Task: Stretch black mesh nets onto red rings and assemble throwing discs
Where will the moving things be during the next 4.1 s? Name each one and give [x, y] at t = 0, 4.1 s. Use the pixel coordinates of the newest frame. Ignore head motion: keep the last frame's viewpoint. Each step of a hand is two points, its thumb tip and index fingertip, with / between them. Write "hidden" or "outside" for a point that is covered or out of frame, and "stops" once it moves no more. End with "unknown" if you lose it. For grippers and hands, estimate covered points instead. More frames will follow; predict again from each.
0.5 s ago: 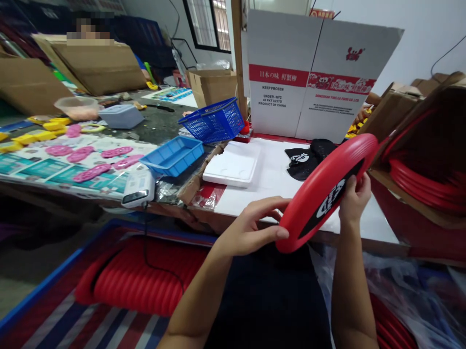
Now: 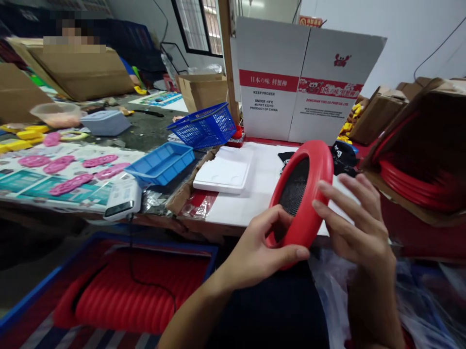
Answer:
left hand: [311, 257]/[292, 236] [317, 192]/[316, 179]
right hand: [322, 212]/[314, 200] [393, 220]/[383, 215]

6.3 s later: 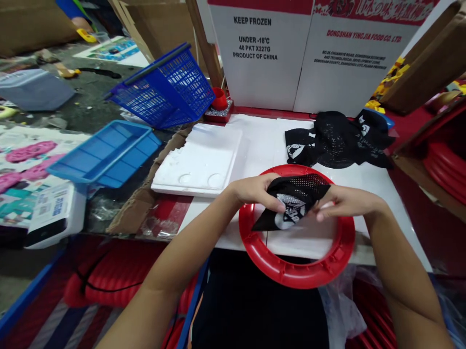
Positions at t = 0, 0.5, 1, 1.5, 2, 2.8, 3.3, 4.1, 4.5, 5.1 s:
red plastic ring: [296, 226] [298, 224] [298, 224] [294, 213] [280, 218] [285, 225] stops
black Throw Ball mesh net: [291, 205] [316, 198] [305, 214] [296, 214] [285, 215] [285, 219] [285, 221] [285, 217] [285, 216] [286, 209]
left hand: [288, 214]/[297, 202] [289, 191]/[285, 194] [301, 210]/[300, 202] [281, 233]/[304, 204] [294, 222]/[301, 192] [293, 225]/[297, 189] [289, 189]/[293, 187] [295, 175]/[294, 174] [291, 172]/[298, 176] [281, 178]/[290, 180]
right hand: [321, 223]/[310, 220] [339, 176]/[337, 180] [335, 197]/[335, 180] [325, 194]/[323, 174] [320, 186]/[313, 184] [304, 180]/[296, 174] [302, 188]/[292, 187] [302, 174]/[299, 177] [300, 171]/[297, 175] [299, 170]/[298, 174]

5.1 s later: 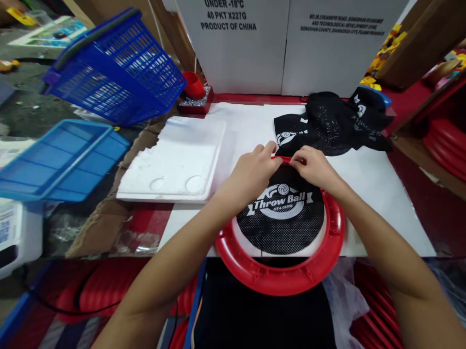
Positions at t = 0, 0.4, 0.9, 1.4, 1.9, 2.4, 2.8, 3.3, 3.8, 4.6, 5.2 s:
red plastic ring: [279, 225] [289, 215] [288, 215] [285, 211] [285, 208] [286, 209] [286, 209] [284, 208] [284, 213] [281, 265] [281, 263]
black Throw Ball mesh net: [280, 207] [284, 202] [286, 204] [284, 208] [285, 205] [285, 206] [285, 207] [282, 203] [282, 209] [281, 240] [283, 233]
left hand: [271, 174]/[282, 174] [281, 238]/[287, 238] [297, 252]/[299, 243] [284, 260]/[295, 261] [283, 259]/[291, 262] [285, 264]/[292, 266] [283, 262]/[293, 264] [279, 256]/[287, 259] [281, 246]/[283, 240] [288, 206]/[289, 204] [284, 188]/[290, 191]
right hand: [291, 162]/[290, 167] [308, 153]/[303, 153] [305, 243]/[297, 241] [307, 257]/[301, 262] [305, 258]/[299, 261] [309, 266]/[303, 269] [308, 269]/[300, 270] [304, 271]/[295, 271] [295, 293]/[289, 276] [295, 211]/[291, 207] [296, 183]/[295, 190]

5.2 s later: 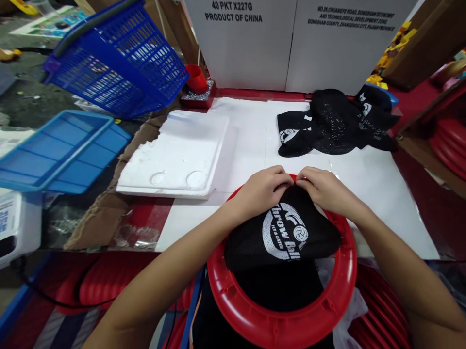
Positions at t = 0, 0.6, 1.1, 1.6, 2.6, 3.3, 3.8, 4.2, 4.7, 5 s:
red plastic ring: [282, 260] [274, 228] [297, 233] [295, 234] [292, 254] [292, 254] [298, 252] [300, 267] stops
black Throw Ball mesh net: [284, 230] [273, 217] [296, 222] [294, 225] [292, 238] [292, 238] [298, 236] [300, 250] stops
left hand: [287, 185]/[293, 188] [257, 172]/[267, 163] [254, 198]/[256, 190] [289, 190]/[284, 181] [294, 181]/[294, 184] [290, 177]/[289, 183] [279, 217]/[277, 192] [269, 199]/[268, 200] [273, 195]/[274, 196] [271, 193]/[271, 186]
right hand: [299, 180]/[297, 187] [332, 182]/[325, 178] [335, 190]/[322, 180] [321, 198]/[309, 194] [300, 179]/[297, 183] [298, 176]/[297, 181] [295, 199]/[281, 194] [301, 193]/[304, 193] [300, 186]/[300, 193] [298, 186]/[293, 188]

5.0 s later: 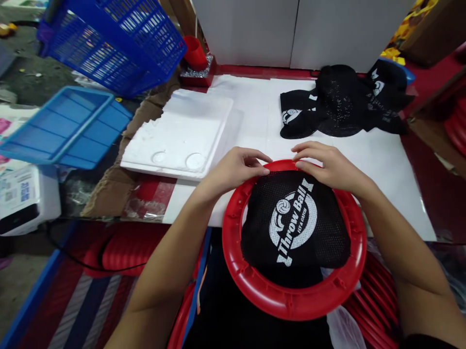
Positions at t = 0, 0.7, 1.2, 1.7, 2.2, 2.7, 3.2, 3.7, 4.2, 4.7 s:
red plastic ring: [294, 239] [294, 240] [295, 243] [292, 243] [304, 224] [305, 233] [292, 225] stops
black Throw Ball mesh net: [295, 226] [294, 227] [296, 228] [292, 229] [297, 217] [297, 224] [286, 214] stops
left hand: [271, 172]/[271, 166] [268, 175]/[270, 172] [272, 173]/[278, 176] [271, 178]/[273, 176] [290, 184]/[288, 179] [291, 176]/[291, 176] [284, 158]/[287, 159] [284, 157]/[285, 156] [277, 161]/[286, 162] [293, 160]/[295, 165]
right hand: [297, 165]/[293, 169] [291, 167]/[293, 173] [282, 171]/[285, 175] [292, 163]/[292, 166] [317, 186]/[316, 171] [323, 176]/[325, 177] [329, 168]/[323, 174] [316, 163]/[315, 169] stops

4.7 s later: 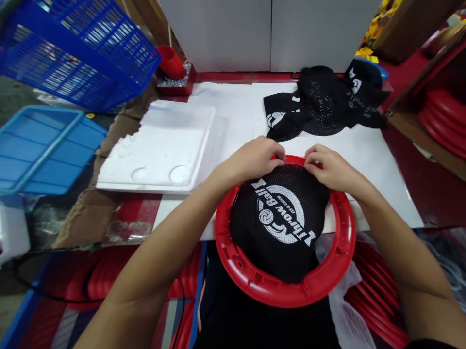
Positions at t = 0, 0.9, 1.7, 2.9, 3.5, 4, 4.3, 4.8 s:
red plastic ring: [285, 231] [285, 229] [282, 223] [307, 215] [300, 223] [300, 220] [298, 218] [304, 220]
black Throw Ball mesh net: [279, 221] [278, 218] [277, 214] [304, 212] [298, 219] [298, 214] [297, 214] [301, 214]
left hand: [281, 164]/[284, 168] [282, 158]/[289, 157] [275, 156]/[282, 156] [294, 181]/[298, 168] [278, 173]/[273, 175] [271, 163]/[273, 166] [268, 163]/[274, 162] [272, 163]/[275, 166]
right hand: [305, 165]/[306, 172] [294, 158]/[292, 164] [313, 208]/[314, 202] [317, 169]/[313, 165] [337, 179]/[340, 181] [340, 166]/[338, 173] [338, 166]/[332, 173] [320, 176]/[318, 176]

